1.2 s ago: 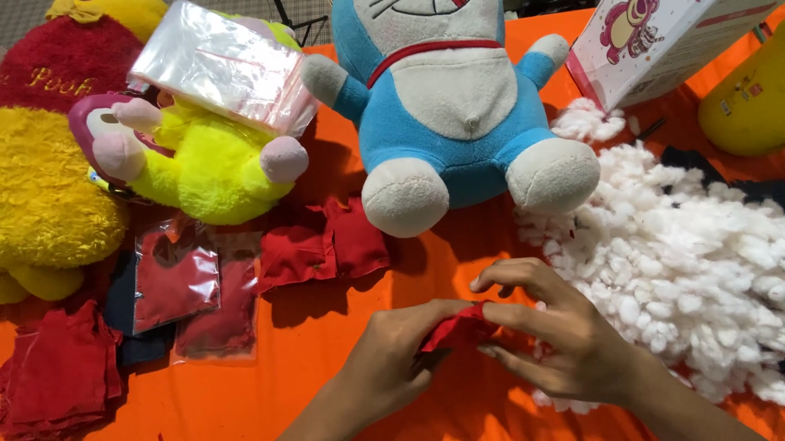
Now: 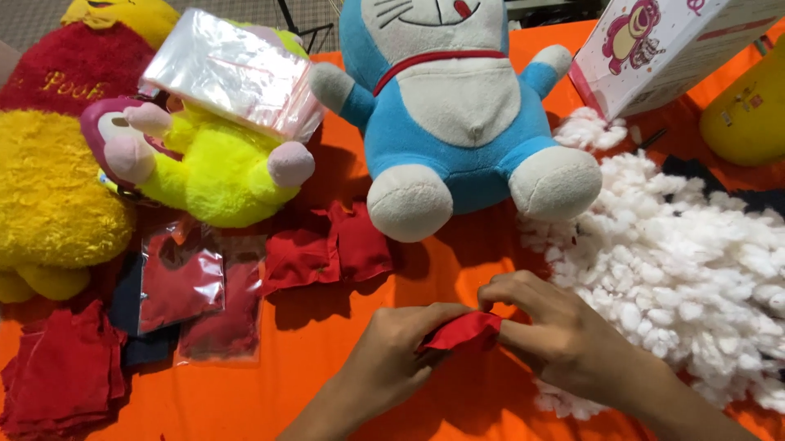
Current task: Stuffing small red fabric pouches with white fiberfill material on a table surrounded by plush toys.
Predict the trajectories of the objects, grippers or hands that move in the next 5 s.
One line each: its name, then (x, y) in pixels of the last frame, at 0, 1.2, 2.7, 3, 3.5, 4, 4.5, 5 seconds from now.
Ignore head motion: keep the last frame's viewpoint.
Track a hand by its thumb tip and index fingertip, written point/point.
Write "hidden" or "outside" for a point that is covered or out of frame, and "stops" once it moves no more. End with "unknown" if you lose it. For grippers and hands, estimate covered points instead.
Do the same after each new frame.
small red fabric pouch: (461, 331) (460, 333) (468, 321) (468, 321) (472, 325) (477, 329) (461, 321) (461, 327)
left hand: (456, 340)/(472, 310) (461, 340)/(478, 316) (476, 338)/(478, 306) (470, 335)/(476, 311) (473, 345)/(480, 316) (470, 343)/(481, 309) (462, 329)/(469, 302) (468, 338)/(476, 310)
right hand: (492, 325)/(491, 325) (502, 336)/(491, 321) (506, 337)/(497, 330) (485, 354)/(473, 346) (496, 349)/(488, 353) (499, 353)/(498, 358) (496, 338)/(494, 325) (500, 336)/(489, 339)

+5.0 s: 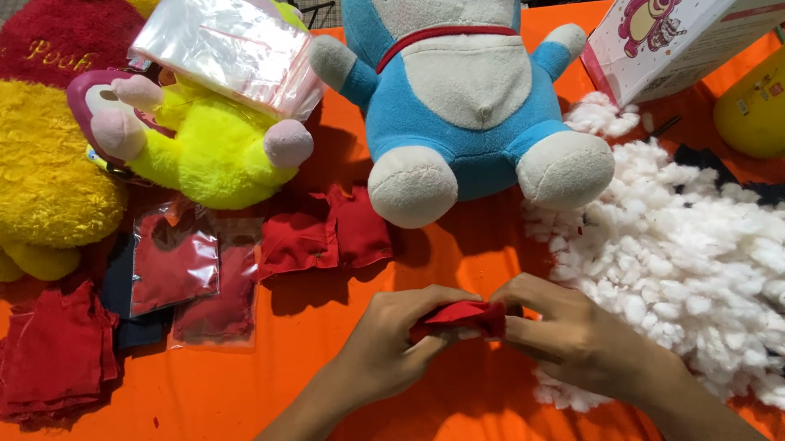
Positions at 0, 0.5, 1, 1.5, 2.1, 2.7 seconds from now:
small red fabric pouch: (461, 318) (464, 318) (464, 307) (462, 302) (458, 300) (462, 309)
tuft of white fiberfill: hidden hidden hidden (565, 275) (521, 278) (522, 278)
left hand: (468, 330)/(477, 301) (476, 336)/(477, 301) (467, 322)/(460, 300) (464, 316)/(453, 299) (461, 311)/(439, 319) (465, 320)/(447, 323)
right hand: (501, 329)/(490, 331) (501, 344)/(499, 327) (529, 254)/(528, 201) (540, 276)/(544, 259) (525, 306)/(511, 281) (514, 313)/(507, 299)

